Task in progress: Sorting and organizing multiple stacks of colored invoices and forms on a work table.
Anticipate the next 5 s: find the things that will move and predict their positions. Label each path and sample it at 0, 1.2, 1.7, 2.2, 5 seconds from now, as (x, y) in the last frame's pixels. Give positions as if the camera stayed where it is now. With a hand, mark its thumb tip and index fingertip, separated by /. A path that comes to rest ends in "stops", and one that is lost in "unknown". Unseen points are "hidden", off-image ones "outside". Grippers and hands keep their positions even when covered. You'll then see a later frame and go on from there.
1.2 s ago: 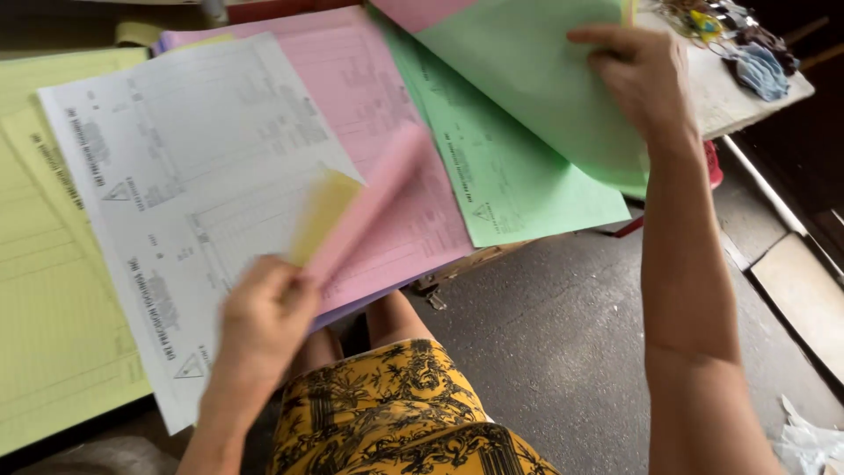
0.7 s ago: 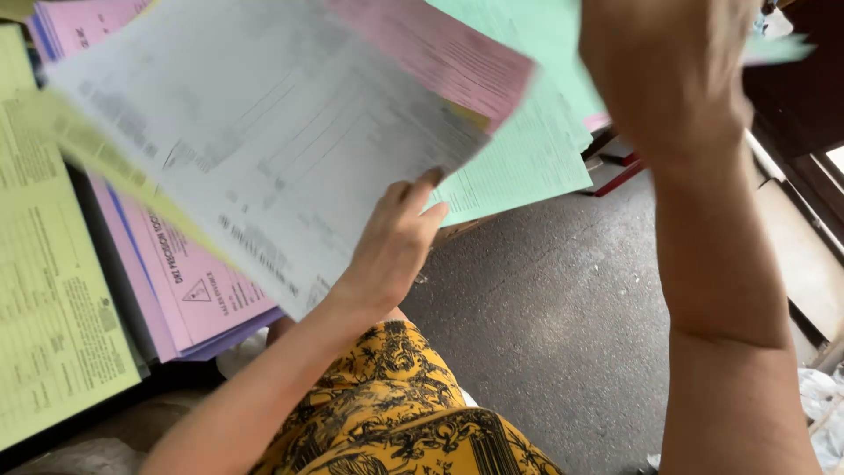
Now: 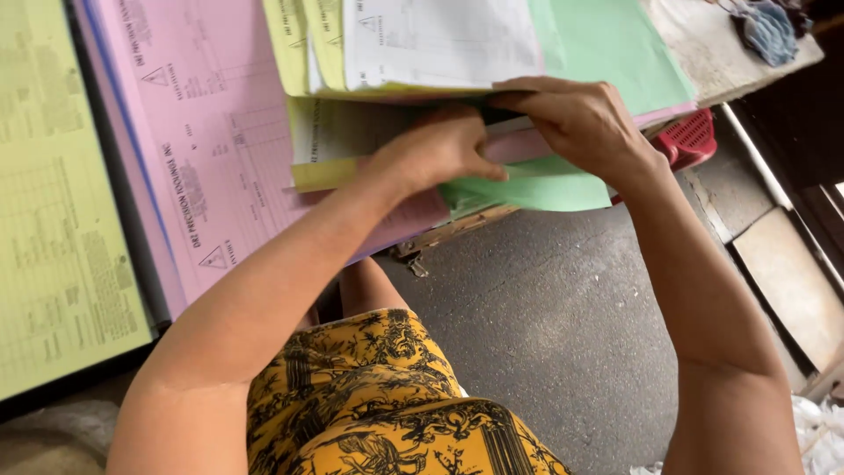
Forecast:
white invoice sheet with colored copies: hidden outside outside outside (370, 62)
left hand: (498, 178)/(478, 161) outside outside outside (466, 213)/(495, 156)

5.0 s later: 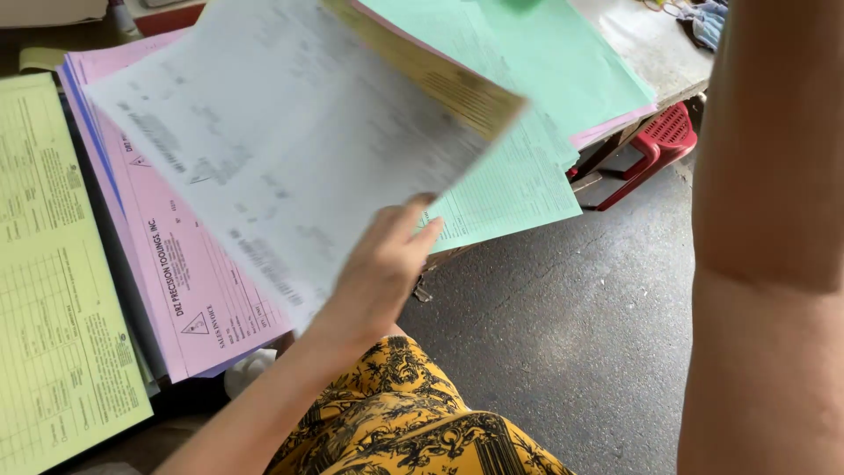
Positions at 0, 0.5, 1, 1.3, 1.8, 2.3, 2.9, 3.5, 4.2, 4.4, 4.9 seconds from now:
collated bundle of multicolored forms: hidden (388, 75) outside (413, 88) (455, 54) (422, 74) (377, 169) (305, 74) (297, 67) (294, 19) (424, 86)
white invoice sheet with colored copies: (297, 145) (357, 199) (375, 152) (359, 214) hidden hidden hidden hidden hidden hidden hidden
left hand: (416, 273)/(435, 216) (454, 242)/(455, 226) (446, 248)/(444, 236) (457, 238)/(459, 236) (417, 124)/(407, 84) (139, 58)/(178, 50) (254, 146)/(233, 101) (90, 109)/outside (62, 87)/outside (27, 65)/outside (281, 118)/(267, 80)

